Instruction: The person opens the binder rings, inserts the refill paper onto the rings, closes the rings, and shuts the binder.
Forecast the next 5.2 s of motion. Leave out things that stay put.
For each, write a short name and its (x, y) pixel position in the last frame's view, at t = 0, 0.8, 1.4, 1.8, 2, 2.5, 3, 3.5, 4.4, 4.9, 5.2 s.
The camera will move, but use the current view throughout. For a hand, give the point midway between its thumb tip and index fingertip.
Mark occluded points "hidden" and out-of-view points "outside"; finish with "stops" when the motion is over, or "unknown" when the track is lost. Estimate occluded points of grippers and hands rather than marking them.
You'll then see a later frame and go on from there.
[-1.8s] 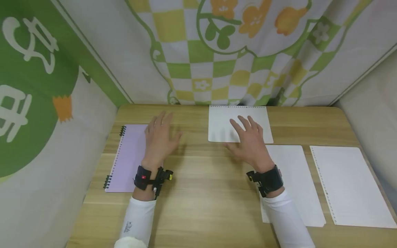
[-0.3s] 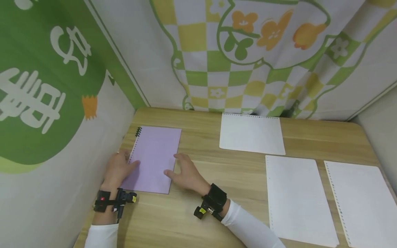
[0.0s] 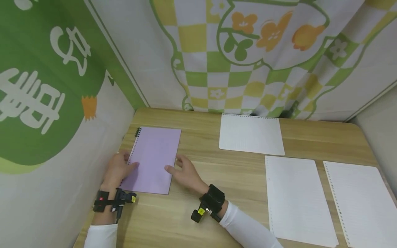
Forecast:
purple ring binder: (153, 160) (151, 161) (149, 161) (150, 164) (151, 166) (162, 168) (185, 179) (207, 186) (229, 196) (233, 196) (233, 195)
left hand: (130, 159) (123, 159) (123, 158) (123, 159) (125, 160) (136, 166) (158, 175) (178, 181) (200, 191) (203, 191) (202, 187)
right hand: (167, 160) (167, 159) (167, 159) (169, 157) (170, 157) (181, 159) (204, 168) (224, 176) (246, 186) (250, 187) (250, 185)

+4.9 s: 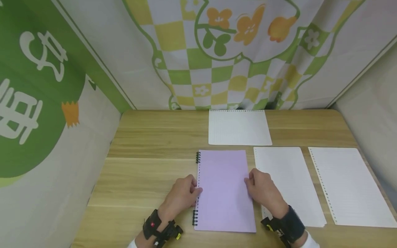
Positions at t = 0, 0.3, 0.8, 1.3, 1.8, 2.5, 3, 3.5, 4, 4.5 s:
purple ring binder: (224, 189) (223, 189) (220, 190) (218, 190) (210, 191) (200, 188) stops
left hand: (195, 188) (193, 184) (218, 188) (220, 195) (185, 188) (143, 187) (143, 191) (144, 192) (152, 175) (185, 155)
right hand: (241, 179) (240, 178) (230, 172) (225, 166) (211, 185) (219, 187) (219, 186) (220, 186) (218, 180) (203, 156)

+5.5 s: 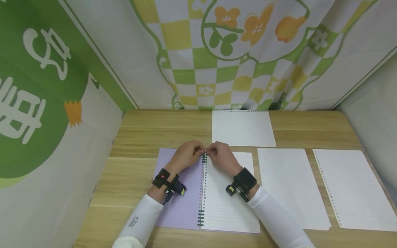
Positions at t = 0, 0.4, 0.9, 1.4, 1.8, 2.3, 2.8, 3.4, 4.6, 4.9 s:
left hand: (198, 151) (198, 159) (198, 163) (198, 163) (196, 162) (194, 162) (196, 181) (196, 208) (194, 218) (194, 224)
right hand: (202, 151) (202, 158) (200, 161) (200, 162) (200, 162) (202, 162) (202, 174) (198, 207) (196, 217) (196, 223)

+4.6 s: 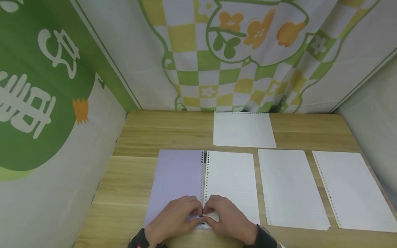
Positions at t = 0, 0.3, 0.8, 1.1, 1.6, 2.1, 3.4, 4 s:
left hand: (196, 216) (195, 222) (196, 222) (194, 223) (196, 224) (193, 222) (218, 189) (263, 207)
right hand: (197, 215) (197, 221) (198, 221) (199, 220) (197, 221) (197, 222) (250, 178) (296, 175)

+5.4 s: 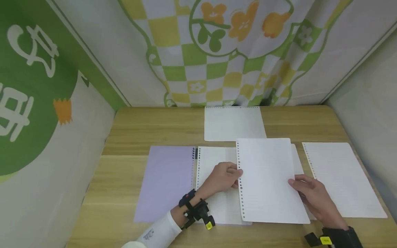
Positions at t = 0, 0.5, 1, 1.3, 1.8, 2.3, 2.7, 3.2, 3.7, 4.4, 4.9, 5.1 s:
white punched refill sheet: (270, 180) (244, 184) (227, 182) (224, 181) (222, 181) (221, 184) stops
white punched refill sheet: (298, 169) (298, 169) (298, 169) (298, 169) (298, 169) (298, 169) (298, 169) (298, 169) (298, 169) (298, 169) (280, 178) (282, 175)
left hand: (235, 170) (214, 173) (193, 166) (196, 168) (198, 173) (195, 193) unknown
right hand: (280, 178) (257, 173) (241, 172) (237, 172) (237, 173) (235, 175) (236, 176) (242, 174) (277, 171) (290, 175) (296, 173) (296, 174)

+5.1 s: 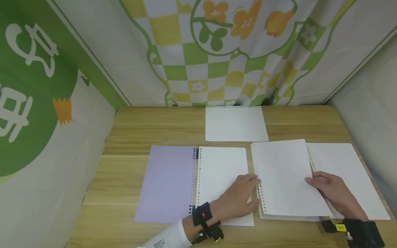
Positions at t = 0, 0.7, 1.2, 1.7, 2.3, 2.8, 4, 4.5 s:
white punched refill sheet: (288, 178) (261, 187) (237, 183) (226, 181) (224, 182) (222, 185) stops
left hand: (253, 188) (230, 173) (208, 173) (192, 162) (197, 163) (196, 182) (197, 198) (219, 178)
right hand: (299, 175) (272, 177) (248, 174) (236, 171) (234, 172) (234, 173) (245, 171) (288, 168)

